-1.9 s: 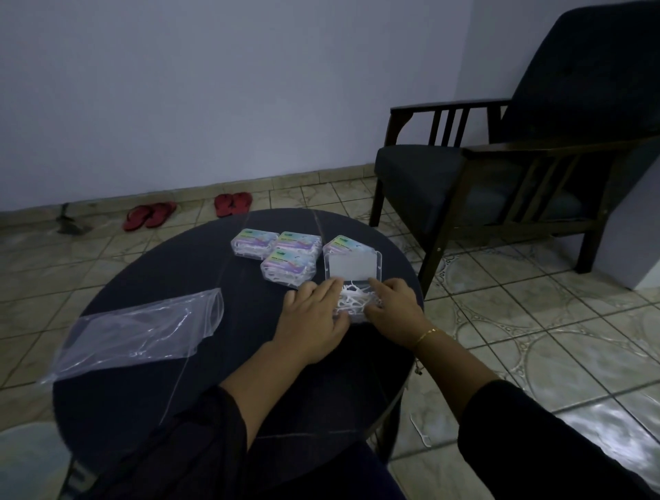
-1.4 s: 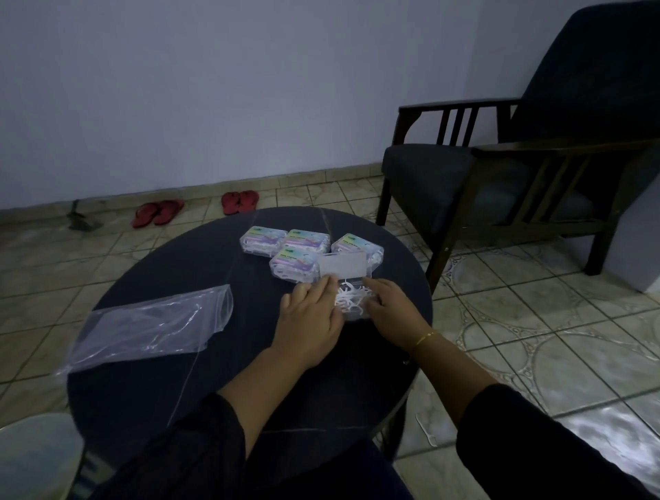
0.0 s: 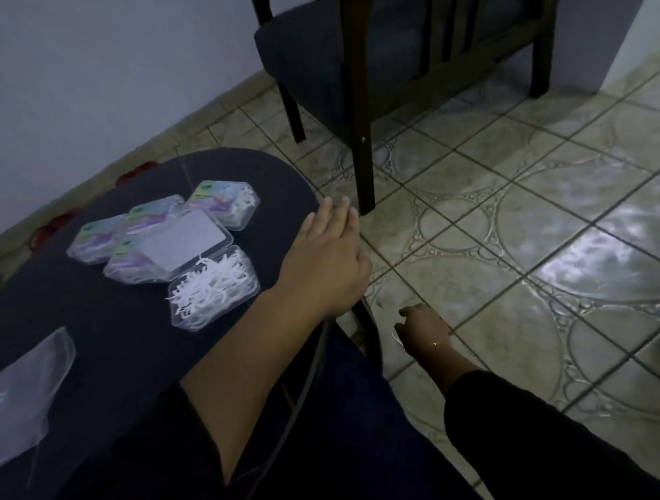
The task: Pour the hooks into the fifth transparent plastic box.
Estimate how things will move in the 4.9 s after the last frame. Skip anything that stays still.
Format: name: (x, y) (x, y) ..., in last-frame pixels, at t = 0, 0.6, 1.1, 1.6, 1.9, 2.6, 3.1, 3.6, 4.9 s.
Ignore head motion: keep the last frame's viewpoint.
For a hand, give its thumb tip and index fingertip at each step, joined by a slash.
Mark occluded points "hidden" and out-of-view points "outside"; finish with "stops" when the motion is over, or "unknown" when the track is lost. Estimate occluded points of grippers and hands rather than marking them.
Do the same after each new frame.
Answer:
clear plastic box of hooks with pastel label: (212, 288) (212, 288) (212, 288) (212, 288) (212, 288) (227, 279) (222, 277) (206, 304) (195, 311)
white plastic floss hook: (397, 339) (397, 339) (393, 316) (387, 286) (382, 263) (232, 238) hidden hidden hidden
left hand: (363, 242)/(351, 197) (368, 246)/(359, 196) (367, 244)/(359, 197) (365, 241)/(355, 197) (360, 247)/(352, 212) (200, 296)/(202, 277) (215, 305)/(143, 267) (196, 335)/(116, 294) (190, 335)/(125, 306)
right hand: (398, 317)/(402, 306) (405, 341)/(401, 341) (403, 339)/(405, 339) (390, 305)/(403, 310) (389, 261)/(390, 251) (233, 230)/(234, 215) (217, 246)/(222, 241) (215, 269)/(216, 256) (188, 308)/(198, 272)

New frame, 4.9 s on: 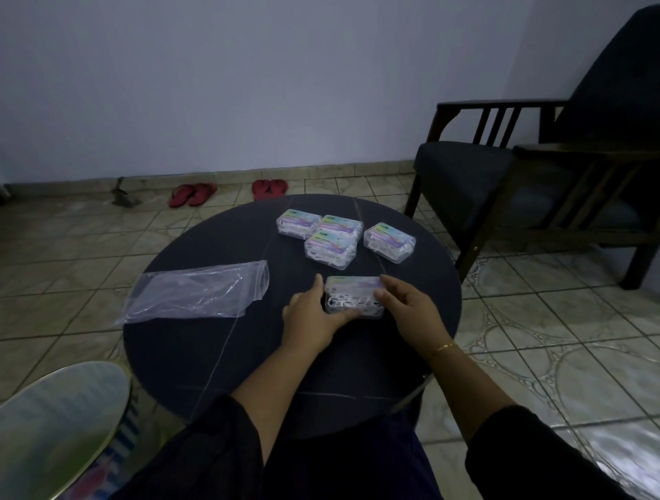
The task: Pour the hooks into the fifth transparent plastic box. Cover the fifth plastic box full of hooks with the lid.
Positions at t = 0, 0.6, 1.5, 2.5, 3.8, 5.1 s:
left hand: (358, 306)/(319, 269) (344, 307)/(329, 269) (352, 307)/(328, 273) (348, 302)/(329, 271) (349, 297)/(338, 271) (328, 246)/(340, 229)
right hand: (376, 289)/(380, 273) (362, 304)/(366, 285) (362, 303)/(367, 290) (366, 303)/(367, 289) (374, 293)/(372, 278) (339, 244)/(345, 245)

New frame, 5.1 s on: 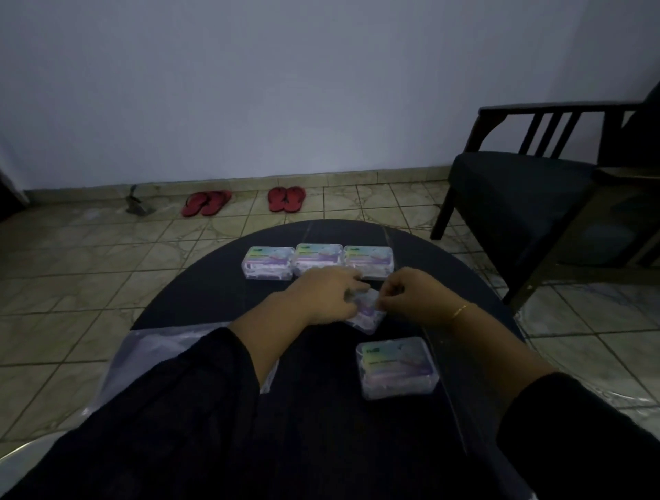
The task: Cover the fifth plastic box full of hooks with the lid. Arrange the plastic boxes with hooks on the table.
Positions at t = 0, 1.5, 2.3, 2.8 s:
clear plastic box of hooks with pastel label: (397, 367) (356, 282) stops
clear plastic box of hooks with pastel label: (361, 309) (306, 283) (311, 280) (311, 280)
left hand: (356, 303)/(371, 278) (324, 305)/(307, 252) (326, 301)/(313, 246) (331, 292)/(310, 243)
right hand: (371, 302)/(378, 303) (349, 290)/(354, 247) (345, 289)/(348, 248) (336, 297)/(349, 239)

